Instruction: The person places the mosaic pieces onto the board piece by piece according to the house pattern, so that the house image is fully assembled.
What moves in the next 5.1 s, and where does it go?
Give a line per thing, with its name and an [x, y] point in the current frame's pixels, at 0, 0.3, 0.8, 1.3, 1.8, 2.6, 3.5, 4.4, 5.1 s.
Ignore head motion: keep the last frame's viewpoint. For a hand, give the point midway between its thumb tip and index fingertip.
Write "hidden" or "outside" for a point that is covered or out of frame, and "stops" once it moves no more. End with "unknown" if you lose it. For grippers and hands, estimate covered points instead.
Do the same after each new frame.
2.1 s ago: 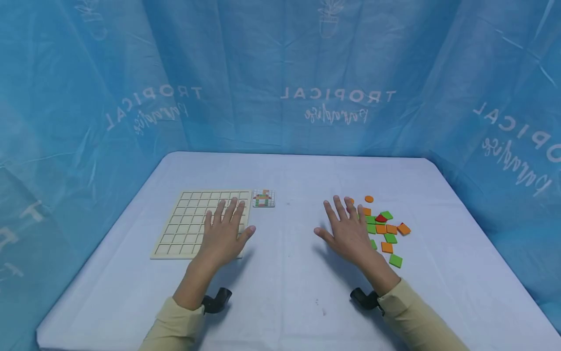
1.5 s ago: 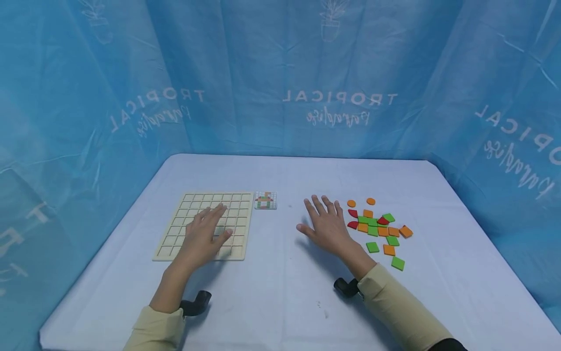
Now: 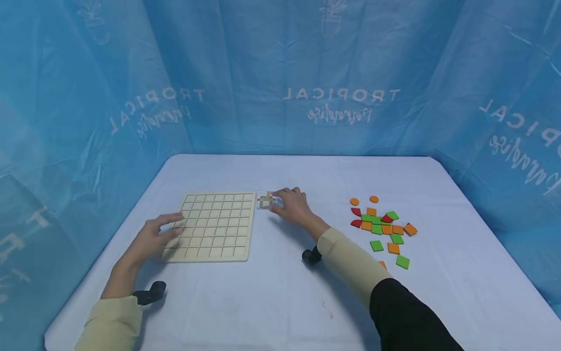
cream grid board: [207, 226] [207, 226] [207, 226] [208, 226] [209, 226] [240, 228] [277, 226] [294, 226] [296, 226]
house pattern card: [268, 200] [269, 200] [269, 200] [269, 200] [270, 200] [297, 200] [326, 201] [343, 202] [344, 203]
left hand: [178, 222] [174, 224] [169, 227] [167, 230] [169, 232] [196, 235] [234, 233] [252, 231] [252, 231]
right hand: [265, 200] [262, 199] [262, 198] [265, 200] [269, 201] [295, 202] [325, 202] [340, 203] [342, 203]

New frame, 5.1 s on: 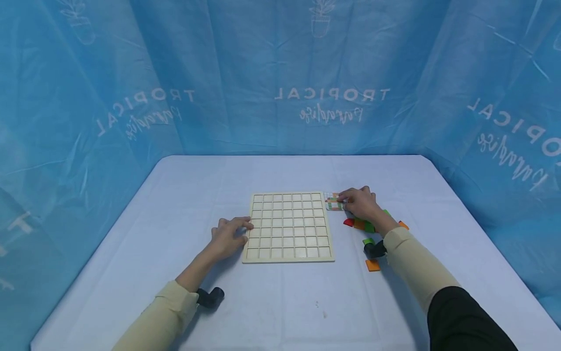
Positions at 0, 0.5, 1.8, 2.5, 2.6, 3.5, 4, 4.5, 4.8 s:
green square tile: [368, 242] [368, 242] [368, 242] [371, 244] [371, 244] [341, 233] [301, 225] [272, 227] [268, 230]
right hand: [335, 202] [339, 200] [361, 244] [364, 244] [364, 244] [334, 233] [294, 225] [266, 227] [261, 229]

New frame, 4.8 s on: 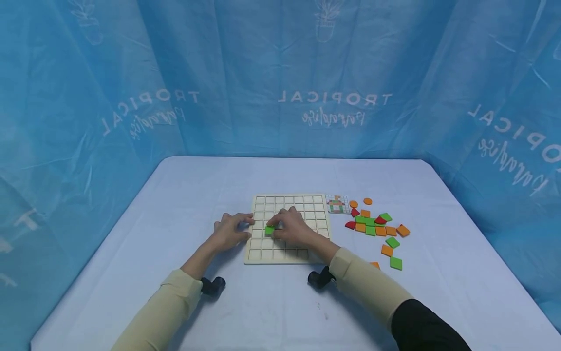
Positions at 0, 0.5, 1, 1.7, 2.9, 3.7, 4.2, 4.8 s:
green square tile: [396, 263] [396, 263] [396, 263] [396, 263] [396, 263] [396, 262] [372, 250] [294, 238]
right hand: [263, 230] [262, 231] [262, 232] [304, 221] [386, 259] [387, 262] [363, 250] [287, 238]

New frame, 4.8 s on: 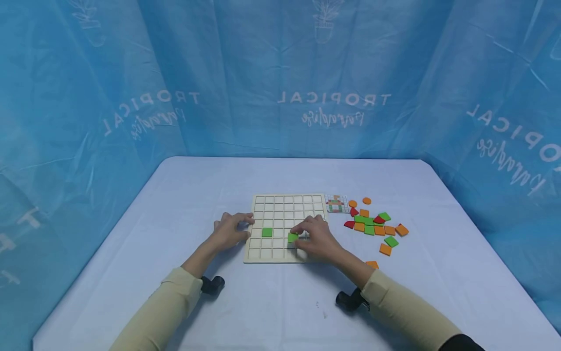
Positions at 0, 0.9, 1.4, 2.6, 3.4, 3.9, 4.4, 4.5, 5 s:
green square tile: [293, 237] [266, 241] stops
right hand: [286, 238] [259, 241] [259, 242] [314, 222] [377, 227] [388, 241] stops

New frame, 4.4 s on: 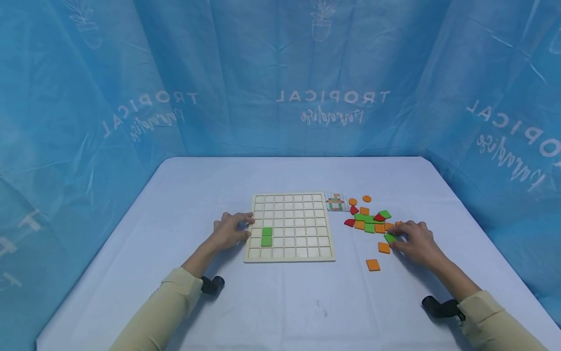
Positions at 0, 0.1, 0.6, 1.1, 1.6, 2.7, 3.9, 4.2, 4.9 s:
green square tile: [391, 239] [392, 239] [394, 240] [385, 233] [324, 231] [265, 250] stops
right hand: [382, 237] [383, 238] [384, 241] [375, 234] [316, 232] [258, 249] [283, 241] [323, 241] [359, 259]

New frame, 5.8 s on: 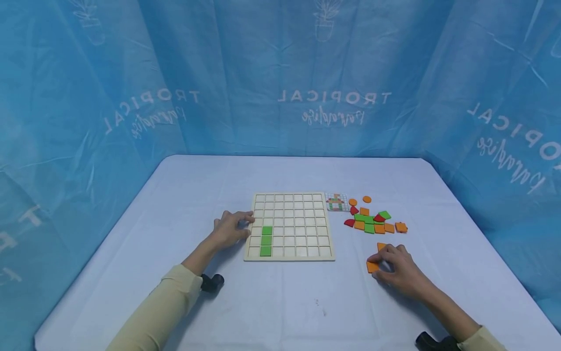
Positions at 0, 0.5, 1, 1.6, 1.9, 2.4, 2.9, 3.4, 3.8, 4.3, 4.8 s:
orange square tile: [373, 266] [363, 258] [316, 248] [282, 247] [277, 250] stops
right hand: [362, 265] [352, 258] [307, 248] [273, 248] [270, 249] [269, 250] [271, 248] [299, 234] [338, 231] [364, 238] [371, 245]

